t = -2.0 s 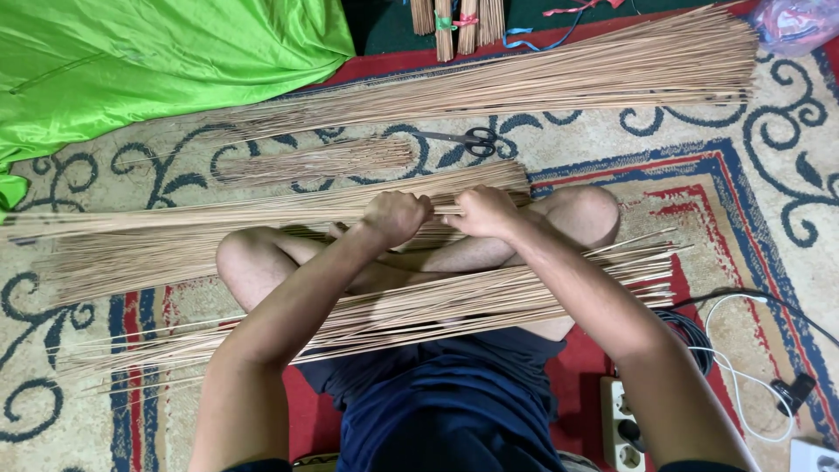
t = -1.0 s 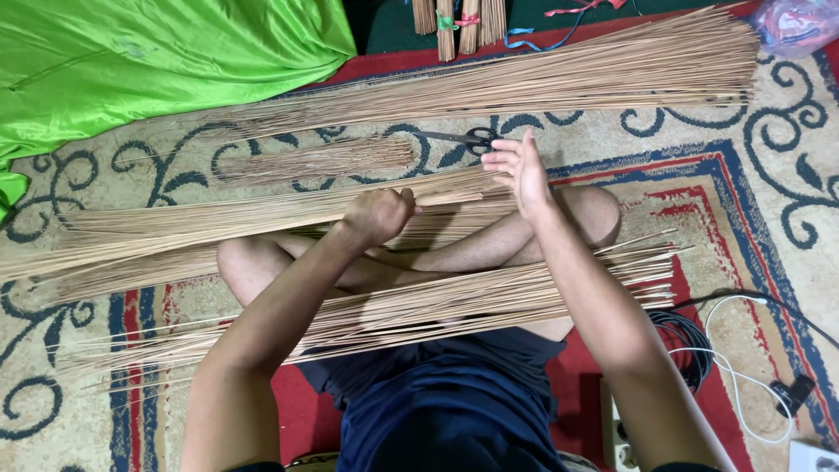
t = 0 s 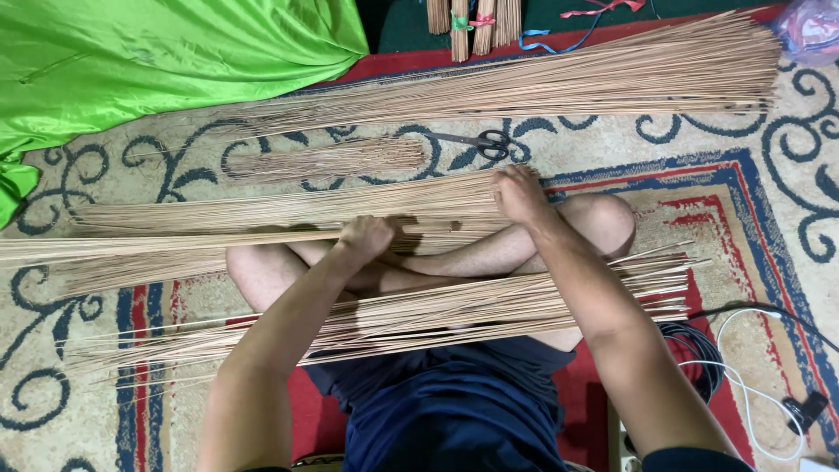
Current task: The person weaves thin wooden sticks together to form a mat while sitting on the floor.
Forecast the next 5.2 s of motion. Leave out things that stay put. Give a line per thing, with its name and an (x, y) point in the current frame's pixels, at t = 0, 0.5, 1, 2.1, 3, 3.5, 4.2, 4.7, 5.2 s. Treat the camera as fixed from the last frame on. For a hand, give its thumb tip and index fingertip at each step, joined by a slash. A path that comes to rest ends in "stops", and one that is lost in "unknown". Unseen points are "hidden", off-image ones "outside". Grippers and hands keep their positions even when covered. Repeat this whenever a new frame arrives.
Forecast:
bundle of thin wooden sticks: (236, 240) (232, 245) (234, 242) (235, 241) (248, 227) (258, 210) (257, 209) (254, 253) (255, 259)
single thin wooden stick: hidden hidden hidden hidden (274, 203) (291, 147) (252, 132) (254, 244) (255, 253)
left hand: (377, 237)/(372, 241) (387, 241)/(383, 245) (387, 244)/(384, 244) (387, 244)/(384, 248) (406, 172)/(397, 170) (430, 152)/(411, 158) (440, 158)/(423, 157) (435, 199)/(424, 198) (430, 182)/(414, 188)
right hand: (495, 196)/(491, 183) (495, 206)/(492, 195) (495, 204)/(492, 201) (494, 200)/(493, 203) (501, 194)/(495, 194) (509, 173)/(502, 174) (491, 183)/(484, 186) (484, 193)/(479, 196) (514, 161)/(523, 144)

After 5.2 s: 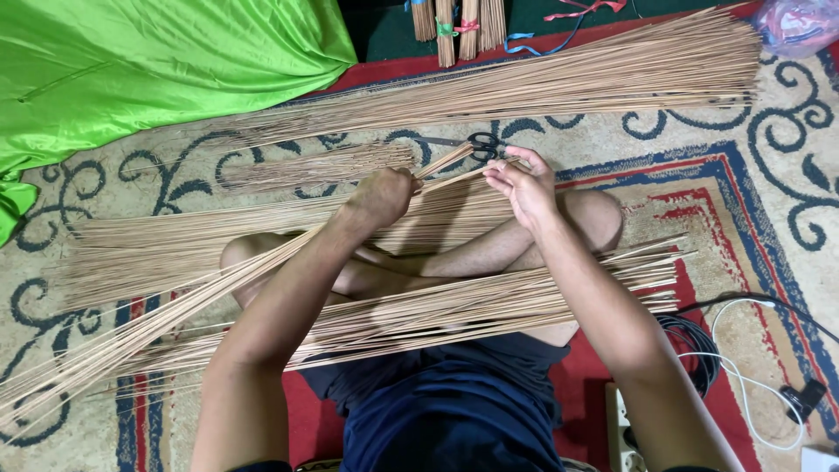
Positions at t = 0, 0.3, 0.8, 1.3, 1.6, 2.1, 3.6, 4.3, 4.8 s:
bundle of thin wooden sticks: (249, 269) (250, 279) (244, 286) (252, 248) (251, 236) (256, 233) (251, 225) (250, 212) (257, 232)
left hand: (419, 187)/(403, 193) (429, 192)/(413, 199) (436, 196)/(421, 214) (430, 205)/(409, 209) (449, 225)/(427, 229) (440, 225)/(418, 228) (426, 230)/(418, 221) (415, 216)/(418, 212) (430, 224)/(422, 220)
right hand: (501, 164)/(509, 147) (490, 165)/(503, 147) (480, 165)/(495, 143) (522, 154)/(501, 150) (538, 138)/(482, 141) (544, 137)/(485, 144) (471, 226)/(482, 225) (465, 226)/(479, 224) (468, 213)/(475, 200)

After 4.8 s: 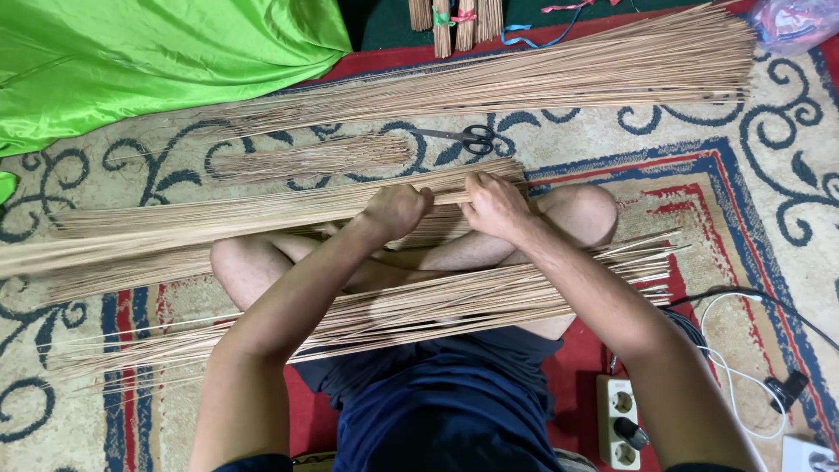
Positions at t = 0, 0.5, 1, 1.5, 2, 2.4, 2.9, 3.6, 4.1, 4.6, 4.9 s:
bundle of thin wooden sticks: (249, 226) (244, 249) (247, 235) (246, 224) (248, 221) (244, 245) (244, 212) (245, 238) (248, 237) (215, 254) (211, 262)
left hand: (426, 218)/(418, 214) (444, 221)/(424, 219) (421, 208)/(403, 212) (430, 215)/(412, 216) (429, 223)/(411, 221) (435, 229)/(416, 228) (410, 216)/(408, 217) (410, 221)/(400, 219) (429, 225)/(417, 223) (352, 222)/(346, 222) (351, 225)/(352, 227)
right hand: (464, 208)/(471, 194) (466, 207)/(477, 201) (554, 124)/(501, 132) (520, 131)/(468, 145) (447, 241)/(445, 189) (458, 213)/(464, 215) (460, 222)/(475, 223) (526, 125)/(495, 145) (504, 142)/(451, 171) (484, 198)/(482, 194) (487, 197)/(483, 185)

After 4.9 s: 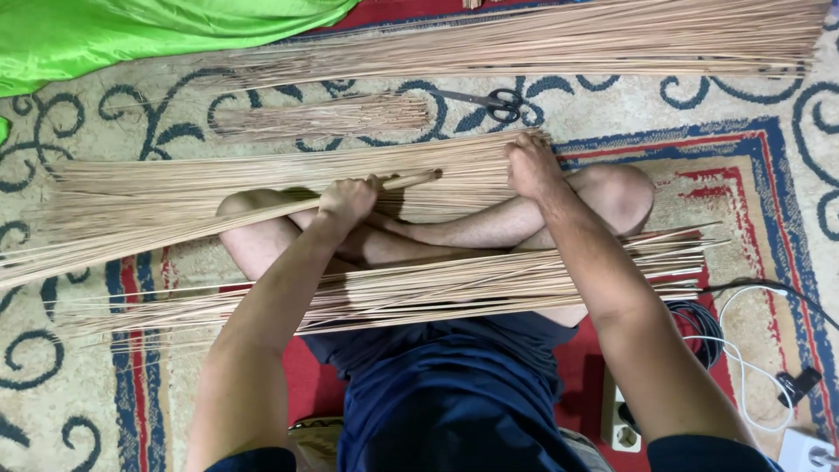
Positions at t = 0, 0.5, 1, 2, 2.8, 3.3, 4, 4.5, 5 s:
bundle of thin wooden sticks: (216, 226) (220, 222) (219, 221) (220, 223) (241, 215) (246, 251) (235, 294) (242, 266) (257, 205)
single thin wooden stick: hidden hidden hidden (278, 175) (276, 174) (261, 211) (237, 287) hidden hidden
left hand: (363, 193)/(364, 194) (362, 192)/(364, 194) (362, 191)/(364, 194) (365, 186)/(362, 185) (421, 137)/(409, 140) (442, 171)/(435, 177) (444, 160)/(428, 178) (454, 161)/(428, 177) (446, 189)/(421, 187)
right hand: (509, 169)/(506, 156) (512, 169)/(505, 163) (514, 171)/(507, 170) (507, 163)/(500, 159) (512, 161)/(498, 160) (492, 169)/(487, 159) (508, 131)/(517, 114) (507, 129)/(514, 115) (593, 98)/(537, 99)

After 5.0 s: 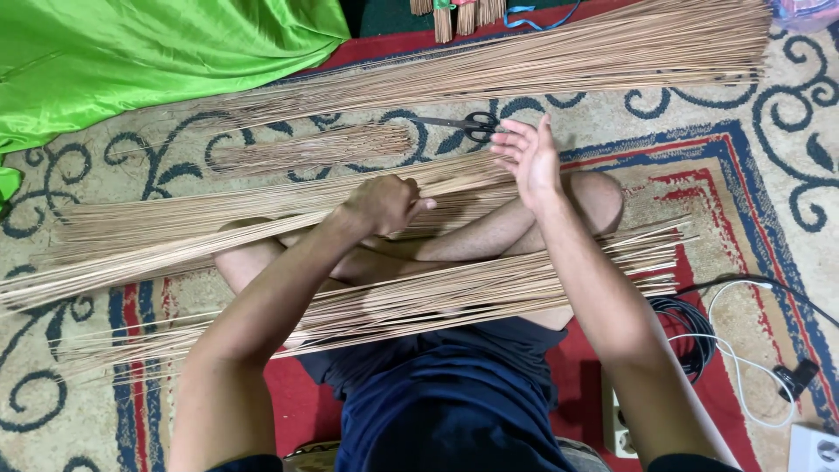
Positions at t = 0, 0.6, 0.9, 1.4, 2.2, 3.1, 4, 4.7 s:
bundle of thin wooden sticks: (249, 233) (249, 221) (247, 223) (246, 216) (249, 221) (248, 208) (243, 206) (246, 224)
right hand: (552, 117)/(504, 121) (556, 121)/(498, 127) (544, 122)/(487, 128) (450, 234)/(459, 223) (460, 206)/(471, 203) (458, 216)/(472, 209) (465, 217)/(486, 220) (458, 214)/(470, 208)

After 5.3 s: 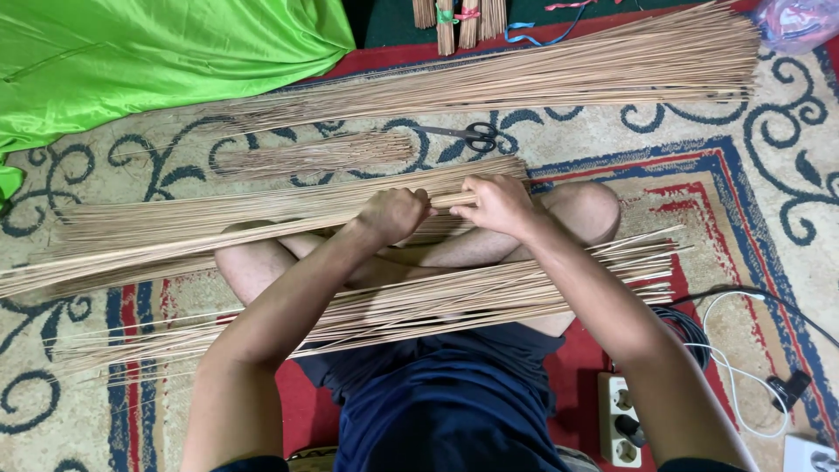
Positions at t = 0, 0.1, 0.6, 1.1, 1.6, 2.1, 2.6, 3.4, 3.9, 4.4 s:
bundle of thin wooden sticks: (249, 235) (249, 234) (250, 240) (226, 245) (221, 250) (220, 251) (221, 249) (241, 233) (248, 280) (246, 297)
single thin wooden stick: hidden hidden hidden hidden hidden hidden (272, 215) (248, 223) (248, 282) (248, 292)
left hand: (432, 216)/(416, 214) (425, 214)/(407, 212) (426, 214)/(408, 214) (362, 225)/(357, 227) (366, 229)/(366, 230) (366, 228)/(363, 235) (361, 223)/(360, 226) (413, 171)/(404, 172) (426, 206)/(414, 208) (430, 194)/(414, 207)
right hand: (460, 215)/(466, 198) (460, 204)/(462, 170) (540, 119)/(486, 126) (483, 194)/(482, 182) (480, 200)/(478, 193) (482, 201)/(481, 199) (476, 194)/(474, 193) (479, 180)/(470, 181) (468, 199)/(462, 192) (496, 169)/(499, 162)

